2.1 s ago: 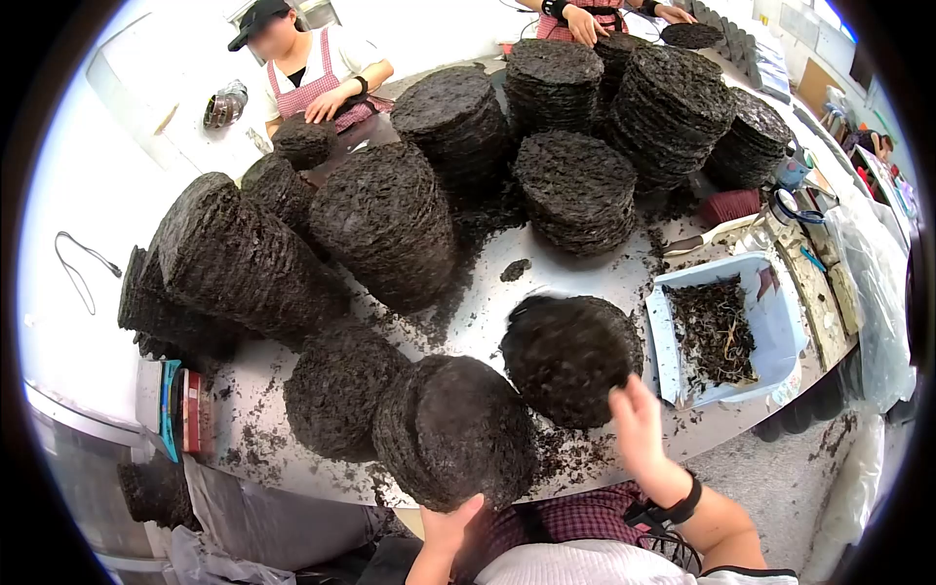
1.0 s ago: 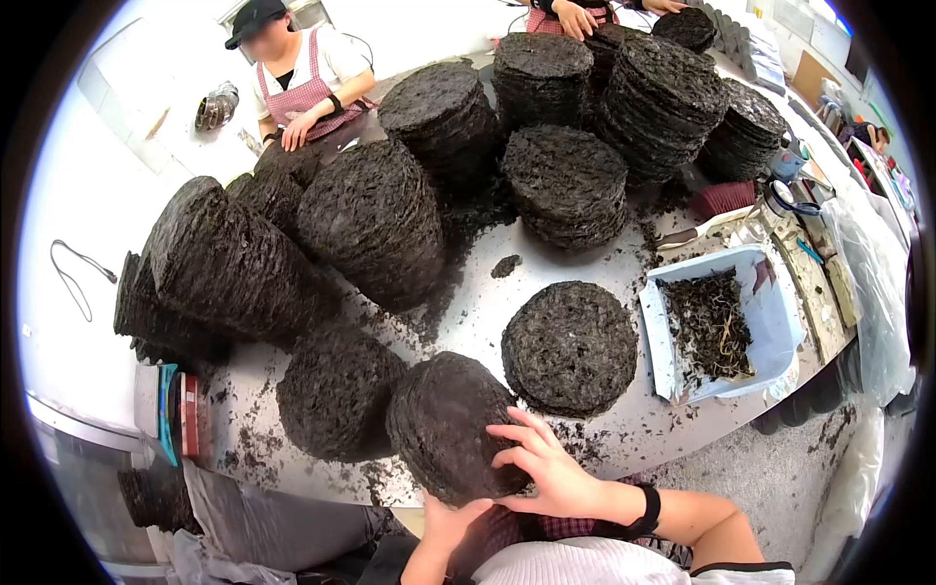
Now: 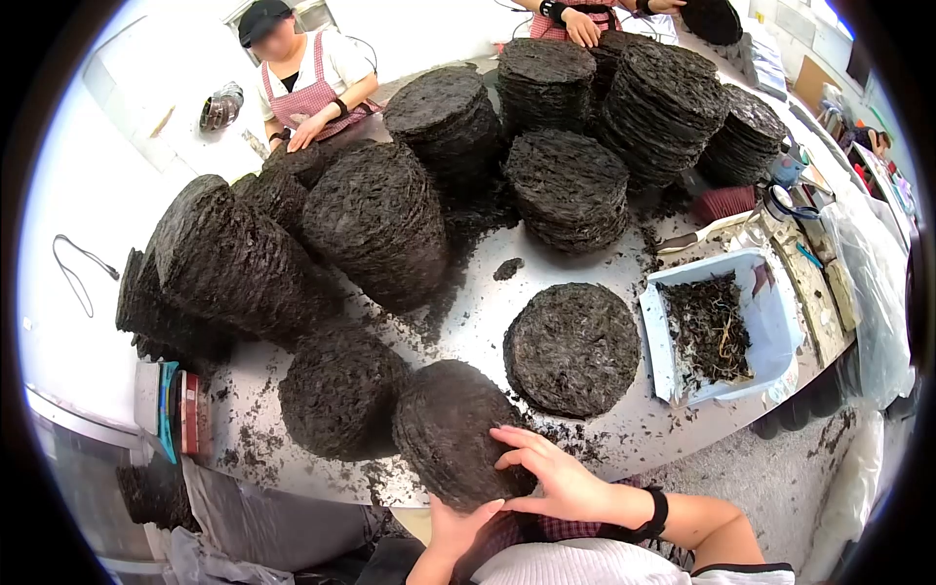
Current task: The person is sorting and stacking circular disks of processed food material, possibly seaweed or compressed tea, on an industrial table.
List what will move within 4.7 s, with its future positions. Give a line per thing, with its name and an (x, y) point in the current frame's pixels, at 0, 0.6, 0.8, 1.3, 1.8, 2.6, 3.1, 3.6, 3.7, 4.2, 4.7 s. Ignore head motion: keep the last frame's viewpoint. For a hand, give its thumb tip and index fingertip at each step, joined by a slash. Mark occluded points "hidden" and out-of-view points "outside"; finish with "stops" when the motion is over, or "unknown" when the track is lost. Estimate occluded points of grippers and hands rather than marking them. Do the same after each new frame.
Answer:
stack of dark seaweed disks: (462, 436) (444, 433) (452, 435) (450, 441) (446, 436) (450, 427) (440, 447) (452, 434) (465, 436) (454, 438) (449, 442)
left hand: (499, 502)/(458, 459) (469, 495)/(436, 463) (481, 496)/(445, 462) (483, 500)/(449, 460) (476, 489)/(441, 461) (459, 495)/(421, 464) (484, 507)/(433, 465) (497, 497)/(467, 466) (503, 504)/(463, 460) (481, 513)/(433, 462) (484, 504)/(440, 461)
right hand: (508, 505)/(498, 464) (628, 382)/(646, 347) (583, 424)/(598, 369) (521, 486)/(504, 439) (604, 406)/(602, 385) (633, 363)/(653, 324) (526, 468)/(504, 434) (527, 495)/(523, 440) (499, 515)/(486, 467) (649, 371)/(646, 354) (514, 492)/(497, 461)

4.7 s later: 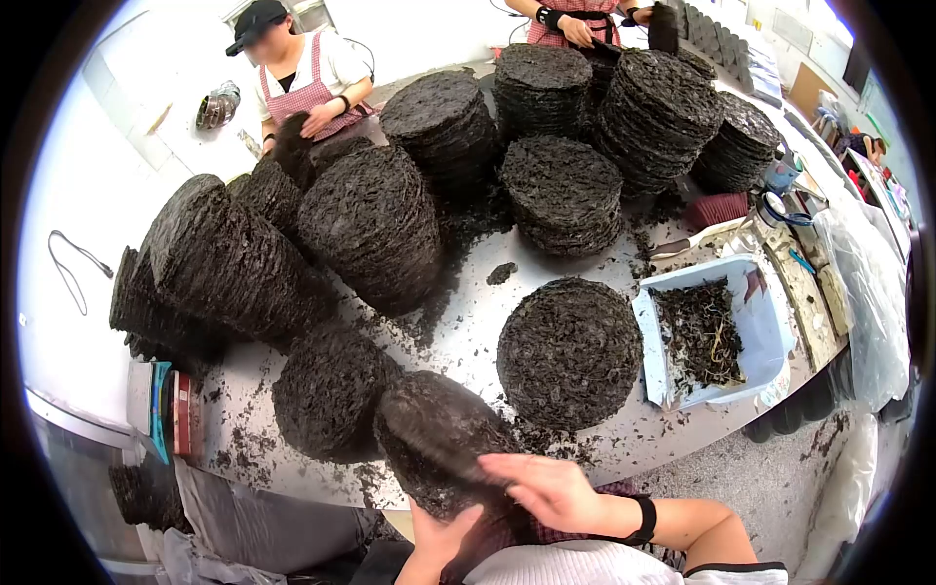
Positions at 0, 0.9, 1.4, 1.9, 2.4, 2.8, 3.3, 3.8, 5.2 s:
stack of dark seaweed disks: (569, 354) (572, 348) (563, 361) (571, 123) (566, 149) stops
stack of dark seaweed disks: (333, 395) (333, 395) (333, 395) (333, 395) (333, 395) (339, 391) (353, 382) (450, 393) (450, 424)
left hand: (478, 507)/(434, 464) (519, 358)/(466, 344) (531, 379)/(492, 358) (483, 457)/(467, 419) (301, 438)/(283, 447) (297, 426)/(305, 420) (374, 458)/(281, 424) (477, 456)/(442, 415) (481, 485)/(443, 452)
right hand: (508, 494)/(491, 464) (635, 348)/(647, 336) (615, 355)/(612, 348) (634, 133)/(612, 140) (580, 280)/(577, 254) (478, 422)/(485, 410) (419, 469)/(404, 400) (493, 463)/(494, 410) (500, 494)/(490, 443)

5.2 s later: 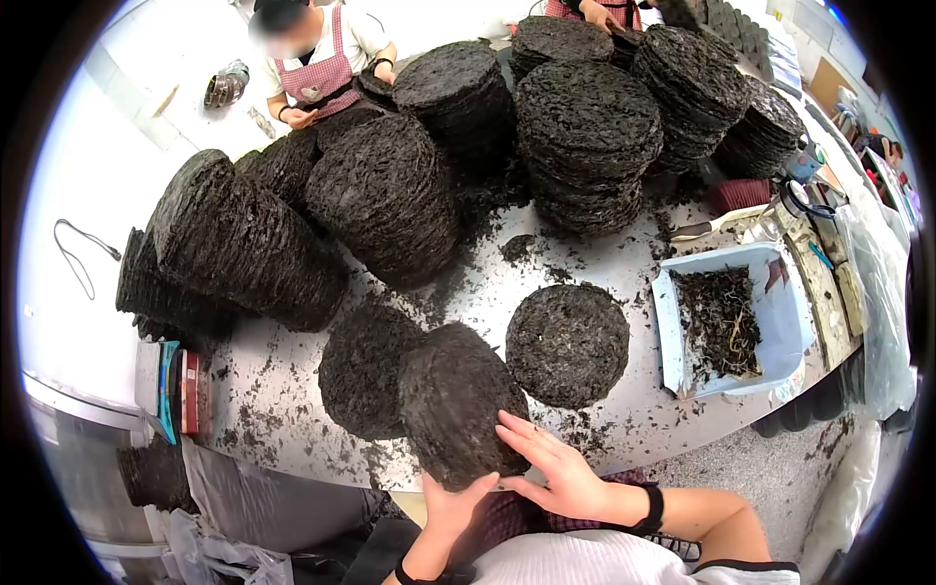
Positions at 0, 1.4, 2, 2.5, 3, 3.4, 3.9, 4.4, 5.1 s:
stack of dark seaweed disks: (461, 407) (456, 415) (452, 413) (460, 413) (455, 418) (454, 424) (457, 422) (451, 428) (436, 417)
left hand: (491, 472)/(453, 435) (474, 485)/(434, 442) (480, 480)/(450, 442) (498, 482)/(460, 442) (490, 488)/(447, 444) (493, 489)/(462, 452) (501, 492)/(462, 450) (485, 498)/(440, 455) (443, 470)/(418, 445)
right hand: (511, 483)/(502, 428) (581, 415)/(592, 368) (545, 443)/(534, 423) (520, 480)/(506, 447) (584, 435)/(584, 399) (519, 478)/(506, 451) (542, 478)/(537, 432) (643, 372)/(653, 348) (645, 364)/(639, 355)

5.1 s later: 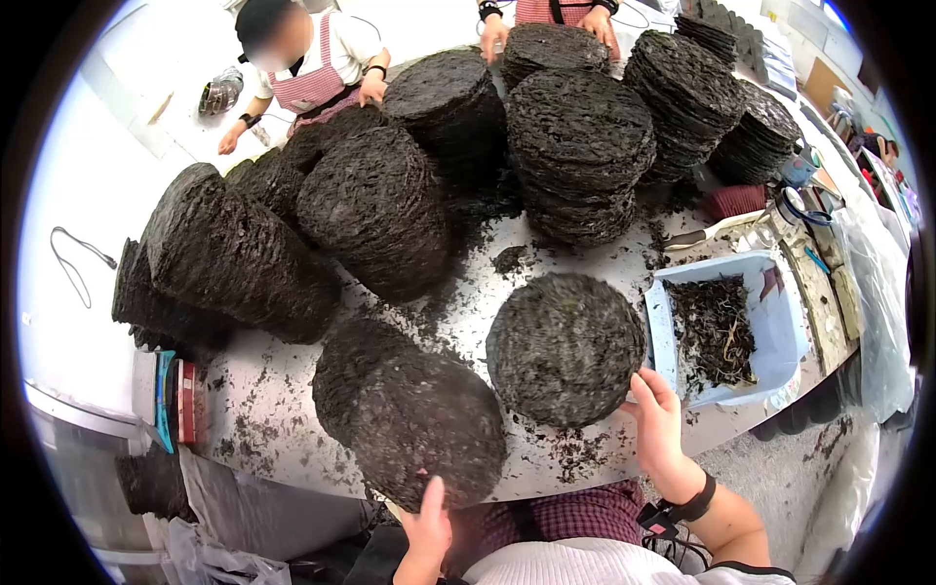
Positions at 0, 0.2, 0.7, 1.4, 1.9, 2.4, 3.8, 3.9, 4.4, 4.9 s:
stack of dark seaweed disks: (429, 430) (419, 417) (412, 408) (410, 415) (522, 360) (545, 351) (594, 227) (598, 120) (574, 83) (581, 89)
single dark seaweed disk: (565, 350) (568, 346) (568, 347) (628, 304) (656, 290) (636, 305) hidden hidden hidden hidden
left hand: (435, 484)/(411, 459) (419, 474)/(398, 451) (398, 462)/(392, 445) (400, 468)/(384, 447) (500, 402)/(478, 374) (509, 367)/(480, 352) (478, 446)/(480, 419) (483, 463)/(479, 436) (447, 493)/(445, 469) (416, 494)/(399, 474)
right hand: (636, 378)/(631, 369) (640, 385)/(643, 367) (562, 422)/(564, 384) (677, 328)/(664, 320) (713, 311)/(706, 298) (702, 317)/(700, 303) (695, 226)/(657, 201) (697, 121)/(661, 117) (669, 94)/(699, 99) (482, 443)/(474, 422)

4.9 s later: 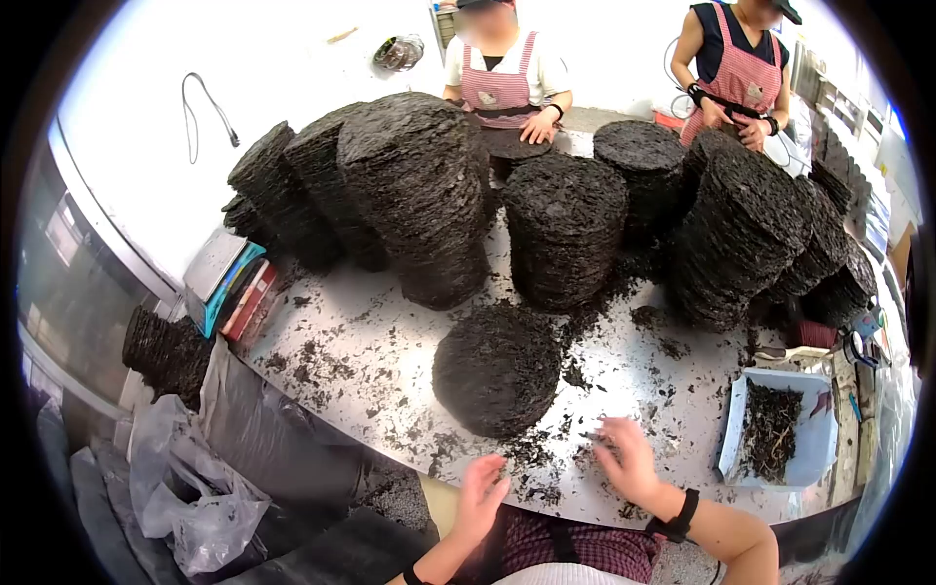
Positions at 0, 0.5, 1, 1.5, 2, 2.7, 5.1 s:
stack of dark seaweed disks: (496, 371) (549, 374) (590, 399) (571, 414) (533, 432) (526, 419) (526, 418)
left hand: (507, 482)/(496, 458) (499, 430)/(498, 412) (574, 461)/(550, 415) (565, 480)/(530, 436) (520, 498)/(484, 452) (485, 480)/(457, 454) unknown
right hand: (597, 449)/(600, 429) (557, 438)/(567, 406) (596, 481)/(623, 446) (606, 482)/(619, 440) (700, 439)/(718, 413) (755, 541)/(824, 509) unknown

